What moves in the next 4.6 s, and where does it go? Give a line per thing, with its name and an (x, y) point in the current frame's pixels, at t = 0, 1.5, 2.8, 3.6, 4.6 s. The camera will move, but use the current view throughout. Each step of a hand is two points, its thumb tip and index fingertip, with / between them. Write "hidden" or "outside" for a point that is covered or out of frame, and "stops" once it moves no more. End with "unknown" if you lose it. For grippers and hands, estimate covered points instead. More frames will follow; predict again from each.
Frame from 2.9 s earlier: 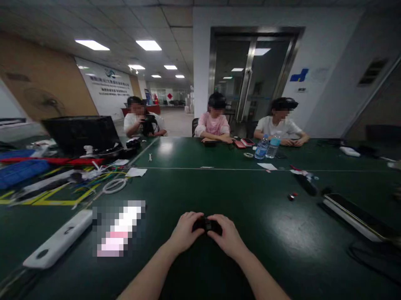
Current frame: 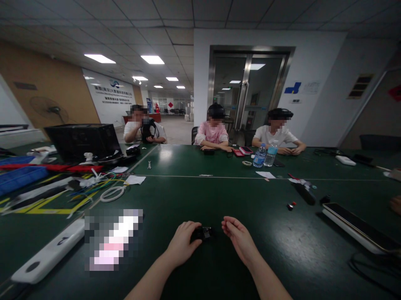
tiny dark insert piece: hidden hidden hidden (218, 224) (230, 219)
right hand: (227, 221)/(224, 218) (225, 222)/(222, 219) (211, 244)/(207, 237) (219, 228)/(218, 220) (233, 220)/(230, 214)

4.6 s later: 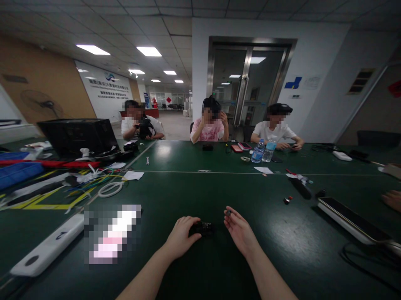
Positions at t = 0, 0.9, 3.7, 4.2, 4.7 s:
tiny dark insert piece: (228, 213) (220, 216) hidden hidden hidden
right hand: (231, 213)/(228, 208) (221, 219)/(220, 212) (210, 237)/(205, 224) (210, 237)/(205, 224) unknown

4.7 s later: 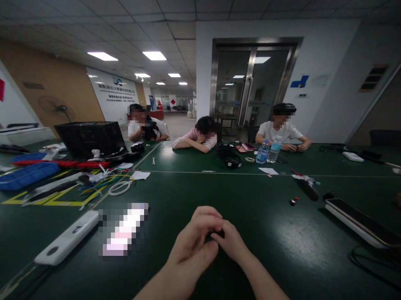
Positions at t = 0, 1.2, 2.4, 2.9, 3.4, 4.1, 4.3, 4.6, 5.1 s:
tiny dark insert piece: hidden hidden (215, 223) (224, 215) (230, 212) (226, 214) (217, 222) hidden hidden
left hand: (211, 244)/(218, 229) (205, 235)/(206, 221) stops

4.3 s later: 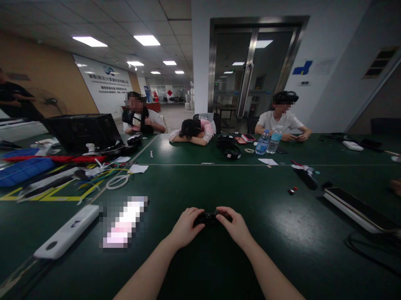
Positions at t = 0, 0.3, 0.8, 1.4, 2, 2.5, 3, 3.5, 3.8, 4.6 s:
right hand: (218, 216)/(216, 209) (211, 225)/(208, 217) (212, 227)/(208, 214) (214, 226)/(210, 212) (214, 225)/(210, 212) (214, 224)/(210, 213) (214, 225)/(210, 214) (213, 225)/(209, 215) (212, 225)/(209, 216) (212, 227)/(208, 221)

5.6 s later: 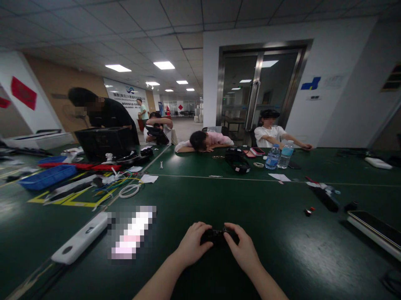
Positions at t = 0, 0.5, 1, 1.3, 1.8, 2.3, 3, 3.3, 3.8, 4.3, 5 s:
tiny dark insert piece: (225, 230) (229, 227) (230, 226) (230, 226) (232, 226) (228, 228) hidden hidden hidden hidden hidden
right hand: (227, 234)/(224, 225) (230, 232)/(227, 222) (232, 231)/(229, 222) (232, 232)/(230, 221) (234, 231)/(233, 219) (230, 233)/(228, 223) (219, 243)/(215, 235) (218, 244)/(215, 236) (219, 239)/(217, 231) stops

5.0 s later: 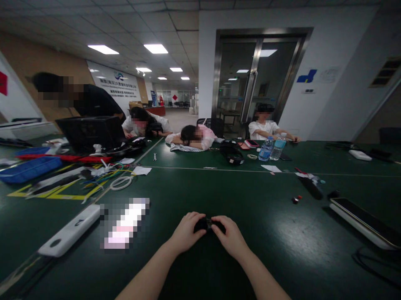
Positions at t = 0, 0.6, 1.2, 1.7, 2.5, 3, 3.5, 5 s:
right hand: (214, 226)/(211, 220) (215, 226)/(211, 220) (213, 228)/(211, 221) (213, 228)/(211, 220) (213, 231)/(211, 221) (211, 234)/(208, 227) (220, 222)/(218, 216) (213, 230)/(209, 223)

